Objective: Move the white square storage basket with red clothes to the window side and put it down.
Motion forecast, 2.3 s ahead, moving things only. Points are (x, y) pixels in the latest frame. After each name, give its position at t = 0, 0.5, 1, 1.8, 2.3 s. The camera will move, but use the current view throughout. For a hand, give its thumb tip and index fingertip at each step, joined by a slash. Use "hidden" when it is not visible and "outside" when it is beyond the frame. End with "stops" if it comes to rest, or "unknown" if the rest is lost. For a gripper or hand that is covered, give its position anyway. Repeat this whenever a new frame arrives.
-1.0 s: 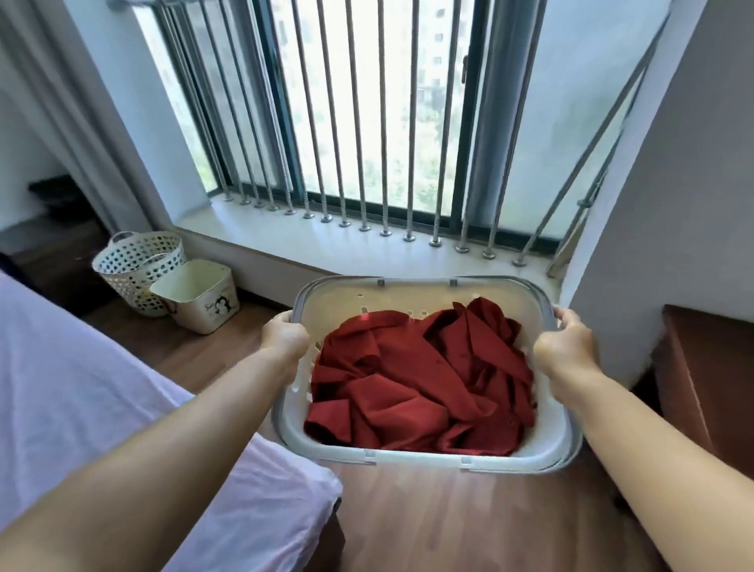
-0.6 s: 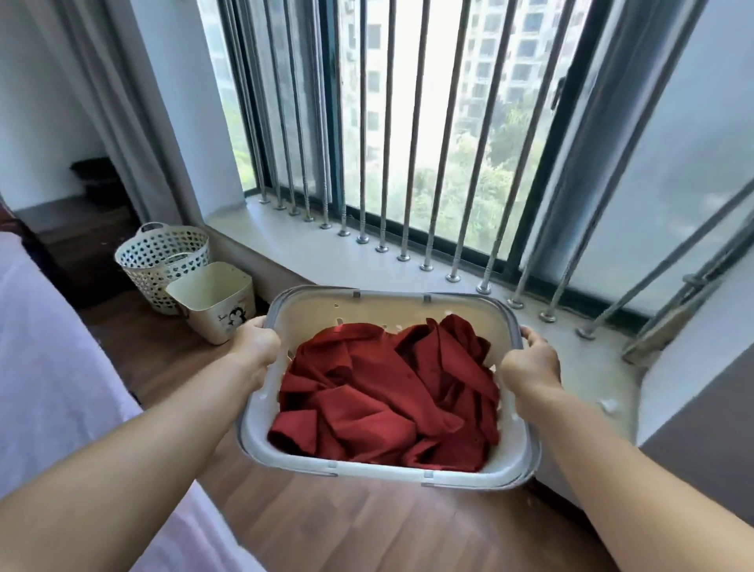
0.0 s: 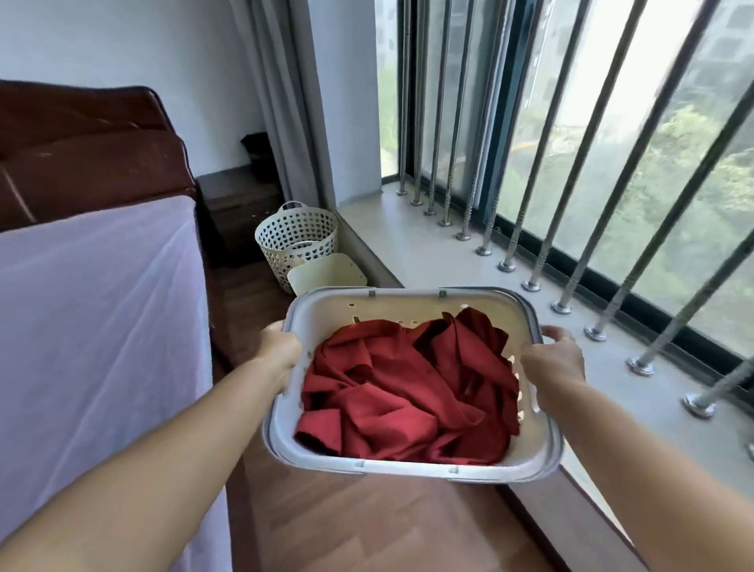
white rectangular basket with red clothes: (412, 384) (358, 299) (336, 306) (349, 339) (352, 336)
left hand: (286, 346)/(301, 331) (268, 301)/(263, 298) (270, 311)/(270, 313) (303, 344)/(305, 344) (308, 340)/(308, 338)
right hand: (533, 351)/(538, 326) (422, 258)/(425, 255) (379, 276)/(377, 273) (375, 314)/(379, 313) (375, 316)/(382, 304)

